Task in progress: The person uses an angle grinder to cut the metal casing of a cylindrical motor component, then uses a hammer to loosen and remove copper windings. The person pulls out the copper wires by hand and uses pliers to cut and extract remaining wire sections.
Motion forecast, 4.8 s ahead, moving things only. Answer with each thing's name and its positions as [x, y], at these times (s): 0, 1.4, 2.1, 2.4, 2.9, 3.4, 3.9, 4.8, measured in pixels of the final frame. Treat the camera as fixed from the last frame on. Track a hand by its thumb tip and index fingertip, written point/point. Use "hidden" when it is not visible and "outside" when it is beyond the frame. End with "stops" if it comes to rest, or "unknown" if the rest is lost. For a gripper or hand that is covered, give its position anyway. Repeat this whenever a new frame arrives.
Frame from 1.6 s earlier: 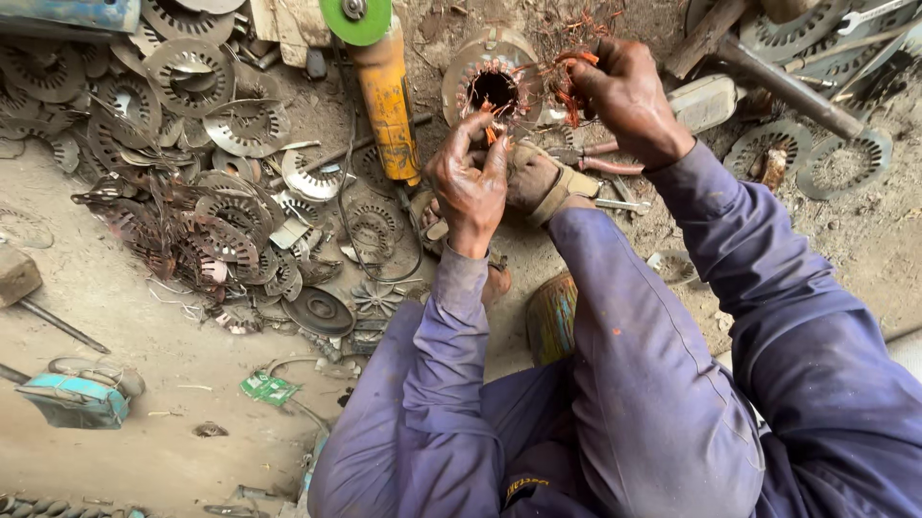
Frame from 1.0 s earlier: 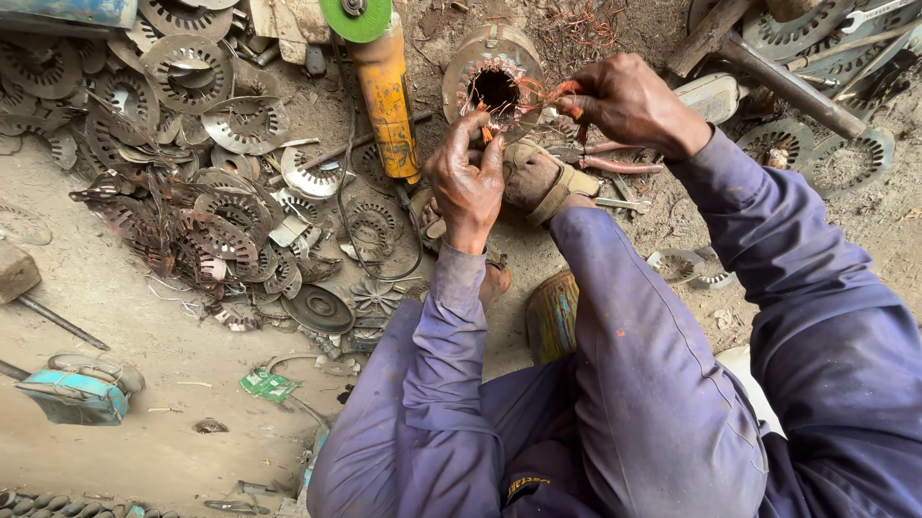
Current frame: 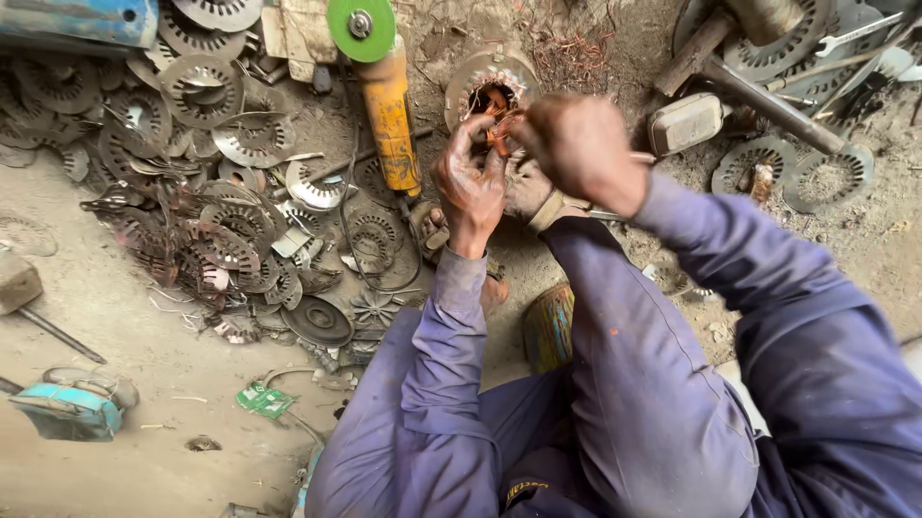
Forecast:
red-handled pliers: hidden [644, 162] [603, 147] [576, 116] [561, 124] [553, 125] [571, 110] [559, 98]
orange copper wire bundle: [498, 124] [475, 105] [473, 105] [470, 104] [469, 98] [468, 90] [473, 89] [476, 97]
left hand: [494, 141]/[484, 112] [502, 112]/[481, 86] [502, 114]/[480, 87] [498, 113]/[477, 87] [498, 107]/[476, 81] [497, 102]/[476, 76] [499, 103]/[478, 77] [505, 107]/[486, 78]
right hand: [518, 119]/[536, 120] [666, 216]/[643, 187] [638, 227]/[619, 194] [620, 190]/[625, 175] [594, 162]/[562, 141] [588, 169]/[572, 144] [588, 145]/[612, 154] [588, 91]/[584, 45]

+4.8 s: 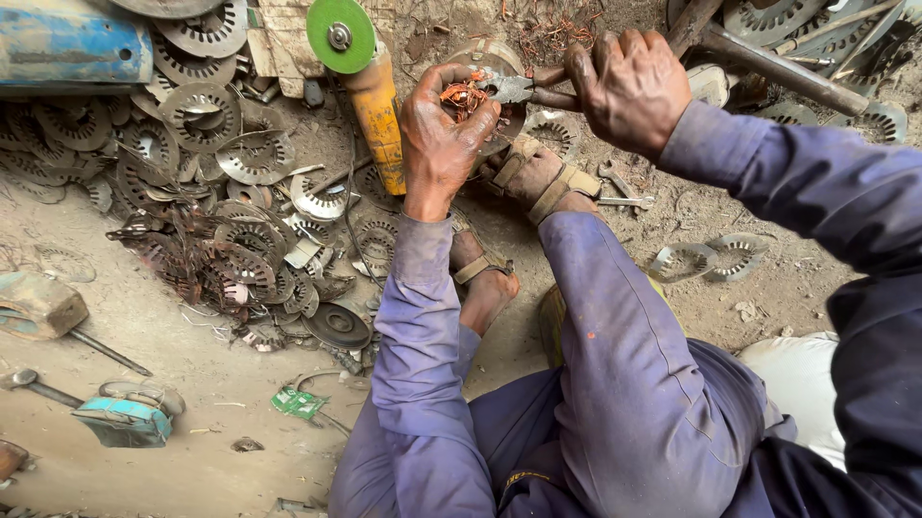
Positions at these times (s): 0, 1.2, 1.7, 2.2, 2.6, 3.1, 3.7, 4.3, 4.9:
red-handled pliers: [547, 88] [616, 82] [611, 54] stops
right hand: [579, 76]/[572, 28] [620, 143]/[616, 103] [608, 120]/[617, 79] [533, 102]/[556, 113] [531, 97]/[545, 111] [540, 110]/[558, 118] [536, 126]/[547, 126] [516, 116]/[513, 115] [561, 148]/[558, 135]

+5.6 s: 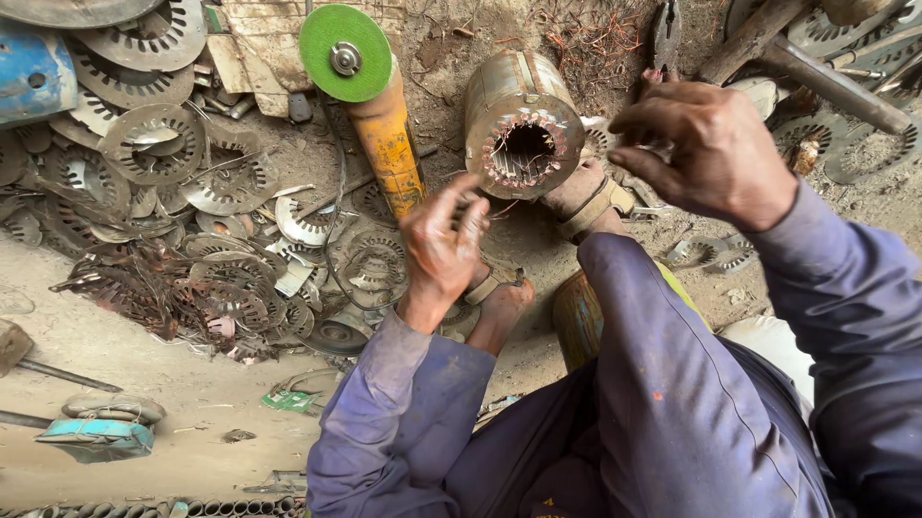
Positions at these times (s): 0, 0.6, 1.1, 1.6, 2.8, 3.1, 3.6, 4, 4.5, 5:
red-handled pliers: [663, 66] [663, 66] [651, 82] [628, 106] [561, 193] [557, 179] [535, 140] [556, 151] [524, 168] [493, 157]
thin copper wire strands: [493, 213] [496, 184] [499, 156] [488, 150] [504, 143] [507, 142] [468, 149] [467, 145] [483, 152] [477, 151]
left hand: [480, 198]/[475, 177] [517, 159]/[520, 133] [493, 152]/[483, 145] [488, 156]/[478, 147] [508, 150]/[496, 137] [512, 150]/[496, 132] [464, 132]/[460, 130] [451, 130]/[454, 126] [472, 141]/[468, 140] [465, 138]/[463, 138]
right hand: [612, 146]/[617, 126] [573, 156]/[574, 148] [622, 155]/[664, 94] [638, 156]/[647, 134] [605, 200]/[565, 207] [576, 180]/[546, 197] [568, 172]/[580, 155] [611, 205]/[588, 167] [571, 218]/[517, 189] [532, 194]/[515, 193]

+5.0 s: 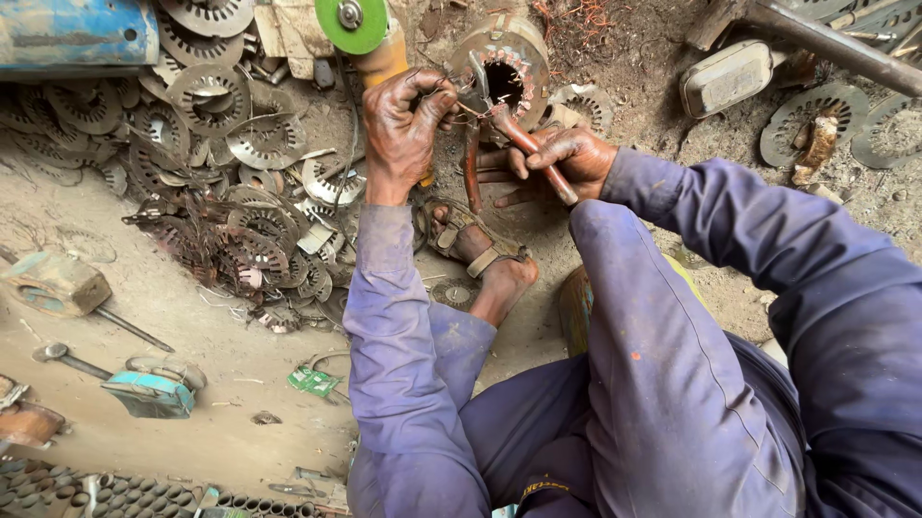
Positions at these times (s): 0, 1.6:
red-handled pliers: [494, 129] [686, 45]
left hand: [453, 91]/[454, 94] outside
right hand: [528, 164]/[517, 167] [670, 87]/[677, 70]

